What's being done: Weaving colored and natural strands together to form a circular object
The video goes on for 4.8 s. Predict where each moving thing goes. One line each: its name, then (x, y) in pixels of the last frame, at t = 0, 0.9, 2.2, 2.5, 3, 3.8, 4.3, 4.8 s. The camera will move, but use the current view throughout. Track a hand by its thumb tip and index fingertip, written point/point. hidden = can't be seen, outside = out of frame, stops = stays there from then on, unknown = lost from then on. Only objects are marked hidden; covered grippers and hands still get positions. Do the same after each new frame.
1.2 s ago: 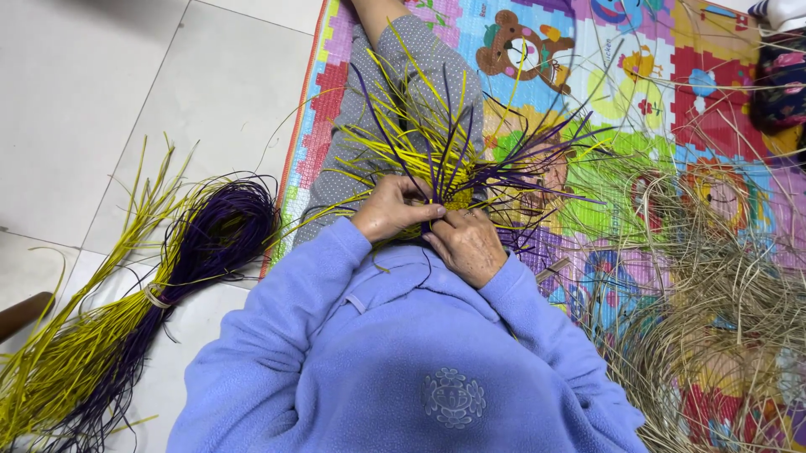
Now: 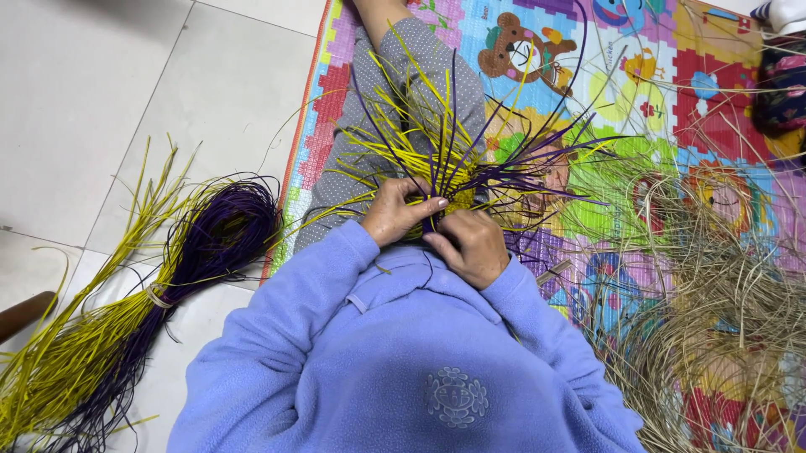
yellow and purple woven straw piece: (455, 191) (454, 192) (454, 197) (447, 197) (460, 212) (467, 211) (460, 194) (416, 173)
left hand: (442, 205)/(432, 200) (450, 205)/(439, 195) (439, 209)/(431, 205) (436, 206)/(424, 205) (432, 222)/(416, 221) (420, 207)/(427, 204) (421, 218)/(423, 216) (385, 209)/(387, 207)
right hand: (432, 234)/(443, 231) (458, 206)/(452, 195) (456, 229)/(470, 238) (543, 232)/(510, 265) (360, 262)/(363, 256) (493, 241)/(518, 236) (457, 224)/(491, 181) (445, 203)/(466, 169)

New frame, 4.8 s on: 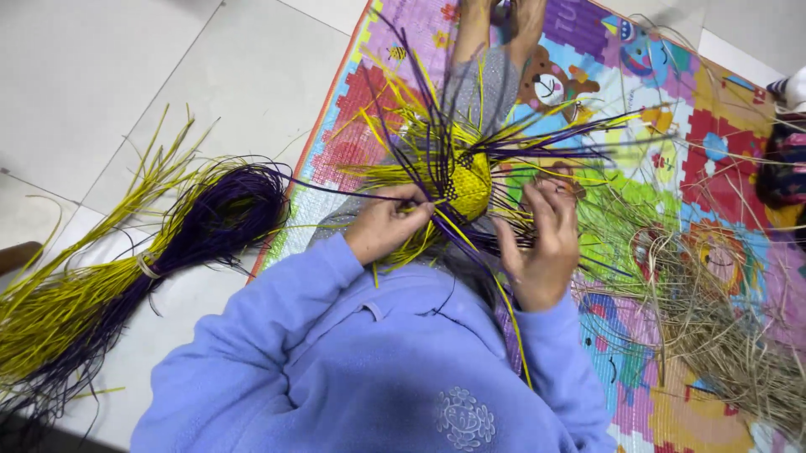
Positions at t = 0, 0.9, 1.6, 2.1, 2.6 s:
right hand: (491, 219)/(519, 190) (435, 211)/(428, 196) (444, 241)/(445, 241) (462, 256)/(463, 254) (457, 223)/(454, 224)

